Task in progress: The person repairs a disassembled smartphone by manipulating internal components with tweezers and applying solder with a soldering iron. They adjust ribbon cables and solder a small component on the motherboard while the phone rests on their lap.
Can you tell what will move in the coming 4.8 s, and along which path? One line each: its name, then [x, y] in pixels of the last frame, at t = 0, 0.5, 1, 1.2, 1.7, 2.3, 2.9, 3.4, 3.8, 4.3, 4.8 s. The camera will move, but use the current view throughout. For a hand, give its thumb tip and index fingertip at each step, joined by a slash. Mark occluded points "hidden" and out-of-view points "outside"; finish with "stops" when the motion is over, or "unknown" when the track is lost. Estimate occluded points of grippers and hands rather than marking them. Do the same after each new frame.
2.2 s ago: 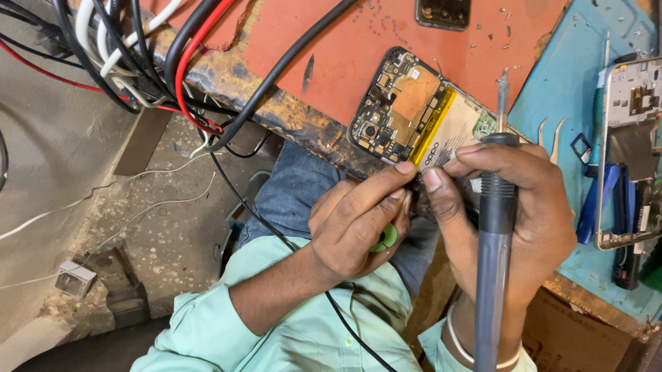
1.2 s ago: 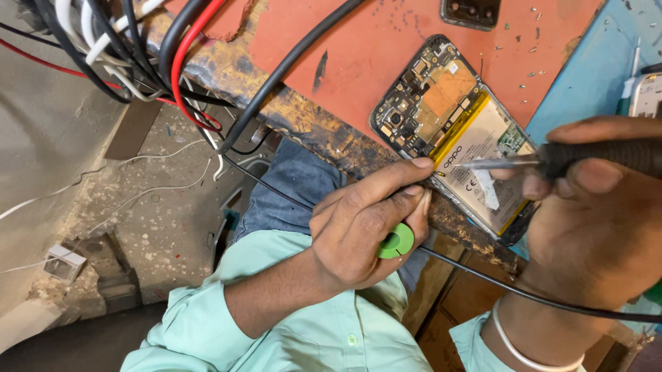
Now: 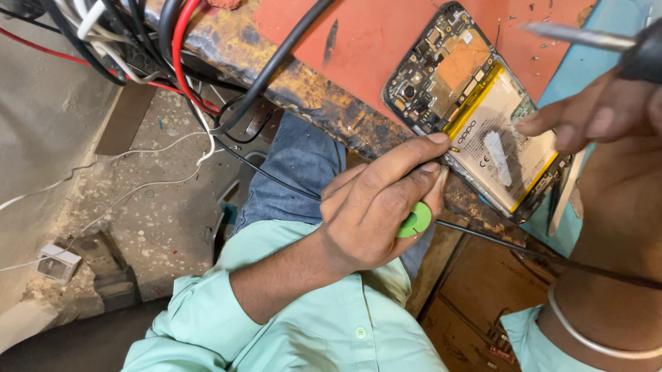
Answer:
grey and black soldering iron: [647, 52] [609, 80] [599, 100] [598, 114] [582, 123] [580, 125] [587, 122] [583, 123] [581, 124] [576, 126] [575, 124]
right hand: outside/[618, 127] [609, 107]/[584, 137] [598, 115]/[553, 123] [570, 128]/[547, 117] [533, 129]/[532, 122] [529, 128]/[533, 122] [547, 141]/[537, 115] [521, 116]/[524, 107] [533, 135]/[535, 123] [522, 133]/[530, 129] [528, 126]/[529, 117]

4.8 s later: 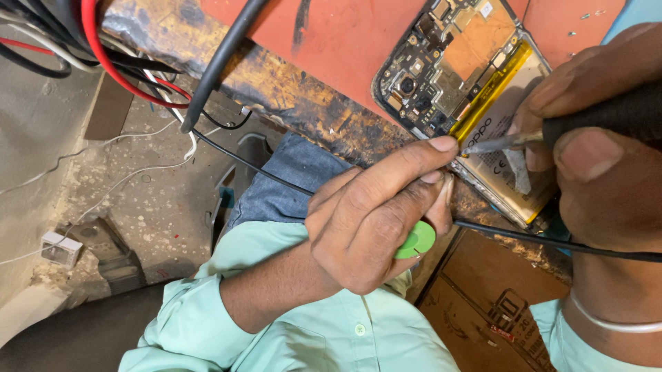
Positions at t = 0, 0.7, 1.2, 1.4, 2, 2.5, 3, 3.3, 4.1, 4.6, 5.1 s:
grey and black soldering iron: [628, 115] [631, 120] [636, 121] [632, 126] [637, 125] [634, 128] [636, 127] [640, 119] [658, 123] outside [612, 203]
right hand: [561, 121]/[561, 104] [561, 130]/[569, 121] [573, 131]/[572, 112] [558, 135]/[567, 118] [571, 130]/[570, 113] [559, 138]/[568, 122] [554, 135]/[564, 107] [582, 138]/[580, 116] [603, 136]/[578, 118] [556, 164]/[615, 131] [495, 154]/[600, 115]

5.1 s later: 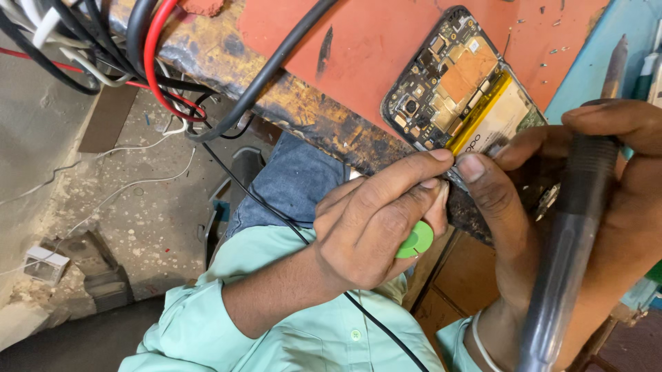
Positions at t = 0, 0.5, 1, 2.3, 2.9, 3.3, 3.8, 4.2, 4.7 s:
grey and black soldering iron: [575, 212] [575, 209] [577, 211] outside outside outside outside [556, 361] [495, 333]
small green wire spool: [415, 239] [415, 250] [378, 257] [374, 225] [373, 221] [372, 221] [380, 223] stops
small grey razor blade: hidden hidden hidden [615, 196] [607, 210] [648, 244] [566, 287] [505, 275] hidden
left hand: [446, 182]/[427, 186] [445, 200]/[430, 187] [421, 214]/[394, 213] [413, 206]/[401, 198] [414, 208]/[399, 202] [415, 208]/[402, 203] [420, 213]/[405, 206] [419, 216]/[404, 207] [419, 220]/[405, 207]
right hand: [478, 168]/[563, 137] [476, 169]/[574, 131] [479, 169]/[586, 140] [656, 235]/outside [602, 236]/outside [640, 274]/outside [590, 287]/outside [493, 271]/[612, 330] [442, 240]/[526, 291]

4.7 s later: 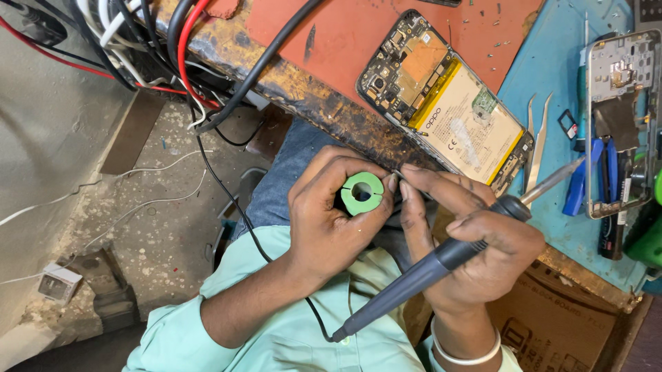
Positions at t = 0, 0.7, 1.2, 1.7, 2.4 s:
grey and black soldering iron: [447, 256] [460, 281] [571, 238] [547, 245] [572, 242]
small green wire spool: [362, 192] [364, 191] [309, 114] [393, 21] [396, 10]
opened Oppo smartphone: [446, 103] [446, 103] [446, 103] [457, 118] [484, 125]
left hand: [392, 188]/[380, 174] [393, 187]/[381, 175] [349, 115]/[321, 37] [387, 52]/outside [374, 198]/[379, 166]
right hand: [407, 192]/[465, 216] [430, 214]/[481, 243] [579, 190]/[601, 221] [483, 198]/[583, 210] [481, 217]/[617, 201]

